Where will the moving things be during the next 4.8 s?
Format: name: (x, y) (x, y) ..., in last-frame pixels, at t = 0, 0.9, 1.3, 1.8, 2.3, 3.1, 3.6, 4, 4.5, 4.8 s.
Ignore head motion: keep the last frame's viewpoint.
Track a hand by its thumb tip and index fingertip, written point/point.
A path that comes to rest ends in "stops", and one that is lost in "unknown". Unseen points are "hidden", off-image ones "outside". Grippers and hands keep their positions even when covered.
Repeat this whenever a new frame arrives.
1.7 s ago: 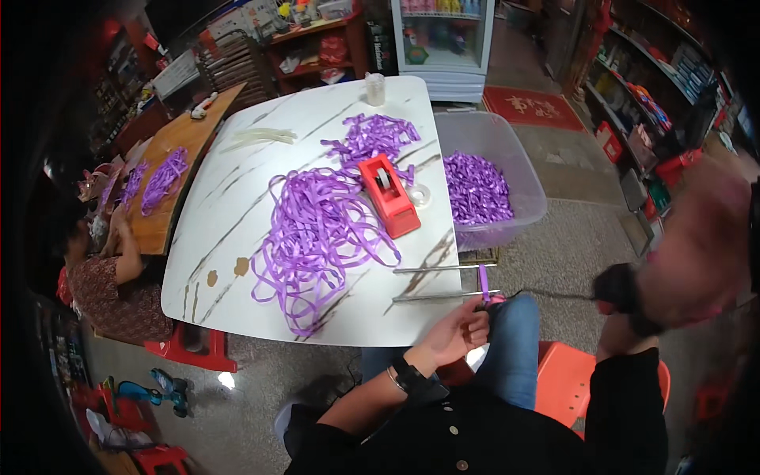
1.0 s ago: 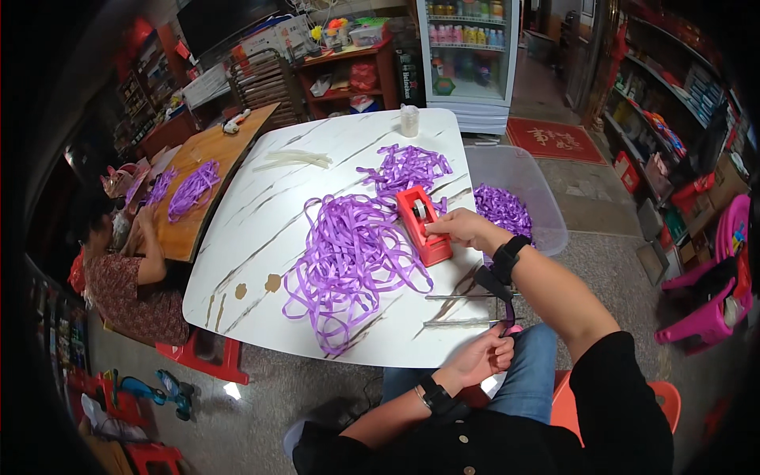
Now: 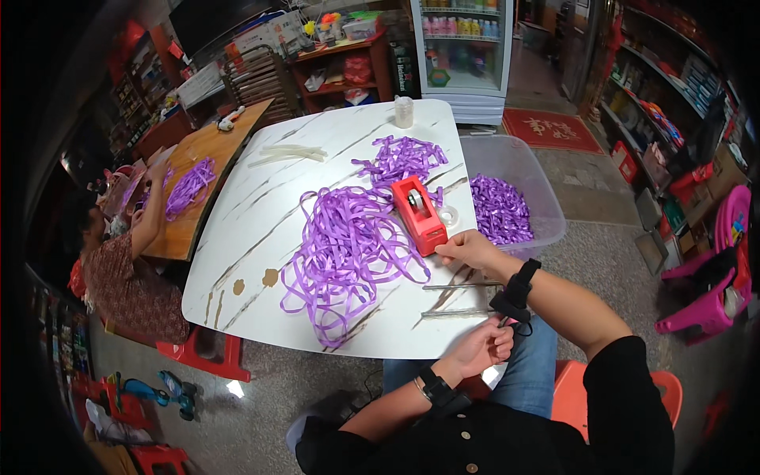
left hand: (503, 333)/(505, 324) (499, 333)/(508, 313) stops
right hand: (437, 251)/(444, 261) (501, 273)/(509, 280) (503, 297)/(514, 303) (504, 297)/(516, 298) (507, 300)/(523, 295) (489, 295)/(478, 288) (488, 297)/(485, 301) (508, 295)/(509, 299) stops

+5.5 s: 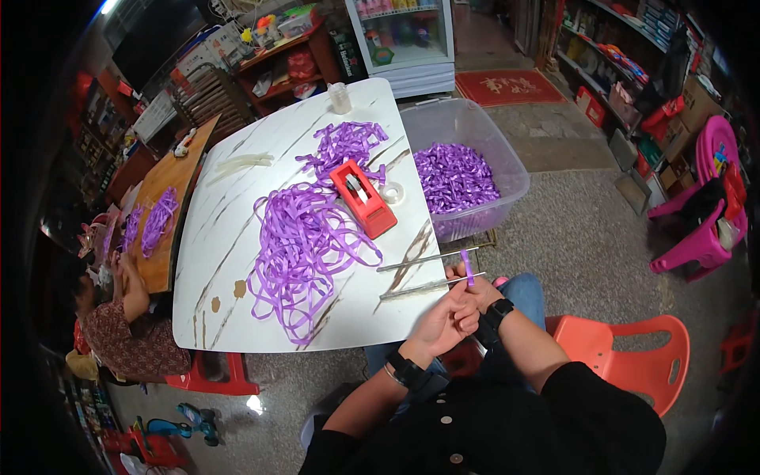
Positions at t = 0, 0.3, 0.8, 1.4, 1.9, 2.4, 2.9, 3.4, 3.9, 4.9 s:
purple ribbon bundle: (468, 267) (469, 269) (470, 269) (471, 269) (470, 268) (471, 272) (474, 278) (540, 180) hidden hidden
left hand: (464, 306)/(477, 282) (464, 307)/(477, 280) (465, 307)/(474, 285) (466, 306)/(481, 282) (466, 308)/(481, 285) (468, 308)/(478, 288) (392, 295)/(404, 300) (393, 288)/(398, 298) (391, 284)/(394, 300) (383, 282)/(393, 284)
right hand: (452, 269)/(444, 275) (486, 255)/(478, 271) (473, 261)/(483, 268) (464, 271)/(461, 274) (470, 264)/(458, 265) (471, 259)/(460, 264) (467, 252)/(465, 263) (533, 175)/(533, 183) (329, 185)/(330, 184) (347, 110)/(341, 119)

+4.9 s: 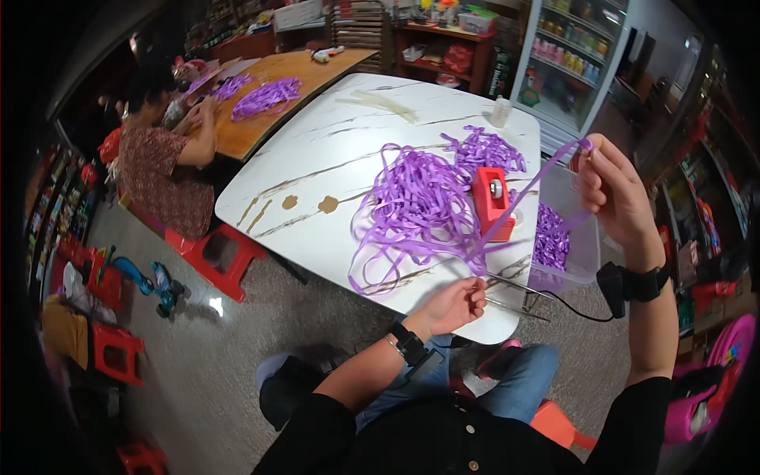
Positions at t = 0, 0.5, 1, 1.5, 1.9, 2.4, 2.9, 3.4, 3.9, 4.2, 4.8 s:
long purple ribbon: (558, 160) (595, 175) (693, 129) (579, 327) (568, 320) (568, 313) (574, 310) (575, 312) (534, 302) (539, 328) (543, 339)
left hand: (473, 281)/(481, 288) (461, 255)/(471, 251) (441, 225)/(446, 221) (577, 328)/(585, 318) (556, 307)/(552, 326) (561, 306)/(558, 320) (581, 311)/(577, 316) (584, 311)/(576, 329) (522, 255)/(524, 274) (507, 294)/(495, 316) (517, 307)/(499, 330)
right hand: (593, 152)/(583, 152) (619, 169)/(608, 174) (738, 162)/(723, 161) (595, 312)/(589, 309) (588, 322)/(573, 329) (578, 322)/(573, 322) (541, 330)/(532, 323) (523, 373)/(522, 365) (526, 381)/(529, 372) (555, 368)/(567, 349) (548, 363)/(592, 331)

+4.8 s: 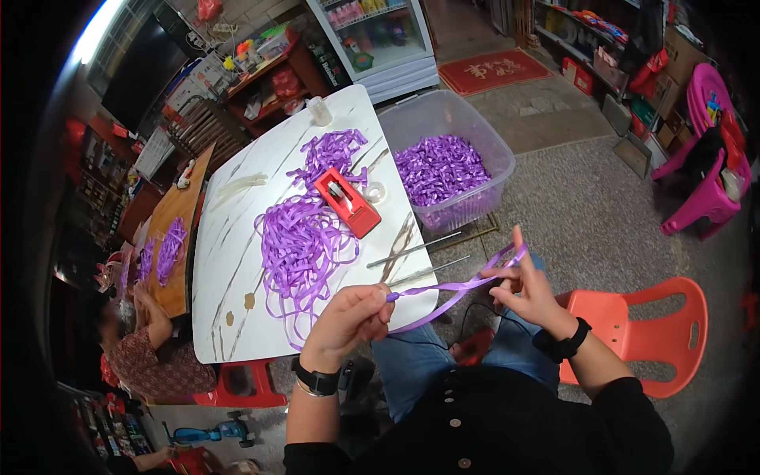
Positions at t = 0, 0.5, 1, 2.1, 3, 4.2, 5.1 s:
long purple ribbon: (454, 287) (469, 301) (464, 305) (459, 302) (458, 292) (438, 303) (440, 305)
left hand: (379, 291)/(383, 320) (409, 290)/(406, 319) (419, 293)/(417, 323) (413, 298)/(406, 326) (438, 315)/(428, 321) (425, 296)/(416, 323) (427, 299)/(417, 323)
right hand: (498, 292)/(520, 230) (448, 300)/(454, 256) (447, 300)/(445, 288) (442, 314)/(437, 282) (452, 297)/(455, 298) (456, 303)/(458, 292) (456, 301)/(459, 289)

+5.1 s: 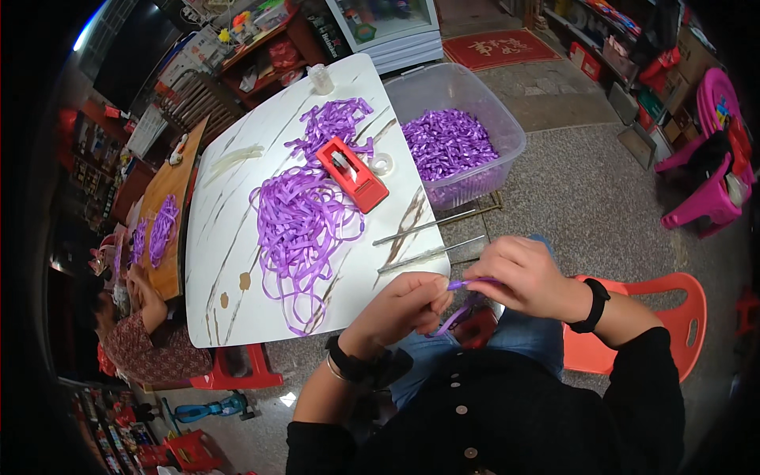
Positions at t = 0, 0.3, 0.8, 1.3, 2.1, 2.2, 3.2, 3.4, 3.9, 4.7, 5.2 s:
long purple ribbon: (458, 291) (456, 295) (473, 298) (470, 289) (483, 290) (484, 294) (492, 308) (480, 307) (480, 307) (486, 296) (501, 210)
left hand: (444, 284)/(432, 311) (444, 284)/(432, 312) (460, 305)/(451, 307) (455, 292)/(446, 319) (464, 299)/(470, 291) (466, 303)/(473, 296) (473, 318)/(483, 310) (473, 313)/(477, 305) (473, 312)/(476, 306) (473, 290)/(473, 298) (444, 215)/(447, 212)
right hand: (475, 287)/(479, 274) (486, 291)/(476, 282) (476, 287)/(476, 299) (483, 292)/(480, 285) (487, 287)/(488, 297) (489, 288)/(489, 301) (498, 299)/(495, 308) (494, 307)/(490, 314) (495, 302)/(496, 299) (503, 291)/(500, 307) (507, 217)/(501, 224)

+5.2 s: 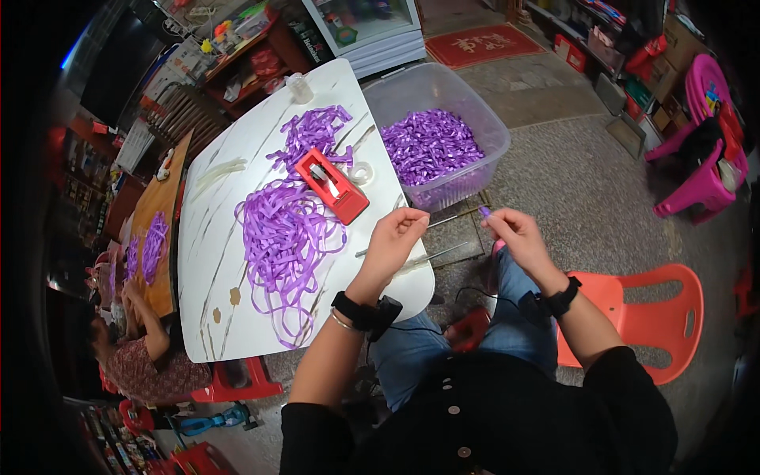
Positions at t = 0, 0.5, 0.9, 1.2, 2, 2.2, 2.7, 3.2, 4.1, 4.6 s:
long purple ribbon: (484, 214) (449, 229) (447, 229) (448, 230) (450, 229) (450, 230) (449, 237) (454, 239) (477, 302) (479, 302)
left hand: (424, 223)/(428, 219) (433, 221)/(433, 216) (433, 222)/(435, 218) (433, 228)/(436, 219) (438, 228)/(432, 223) (437, 232)/(434, 222) (439, 220)/(438, 220) (445, 220)/(439, 221) (442, 214)/(430, 221) (442, 212)/(427, 223)
right hand: (491, 222)/(485, 229) (454, 239)/(447, 240) (454, 240)/(447, 241) (455, 239)/(449, 239) (459, 235)/(453, 235) (459, 237)/(452, 239) (457, 239)/(451, 242) (462, 257)/(455, 265) (511, 394)/(503, 390) (513, 392)/(504, 385)

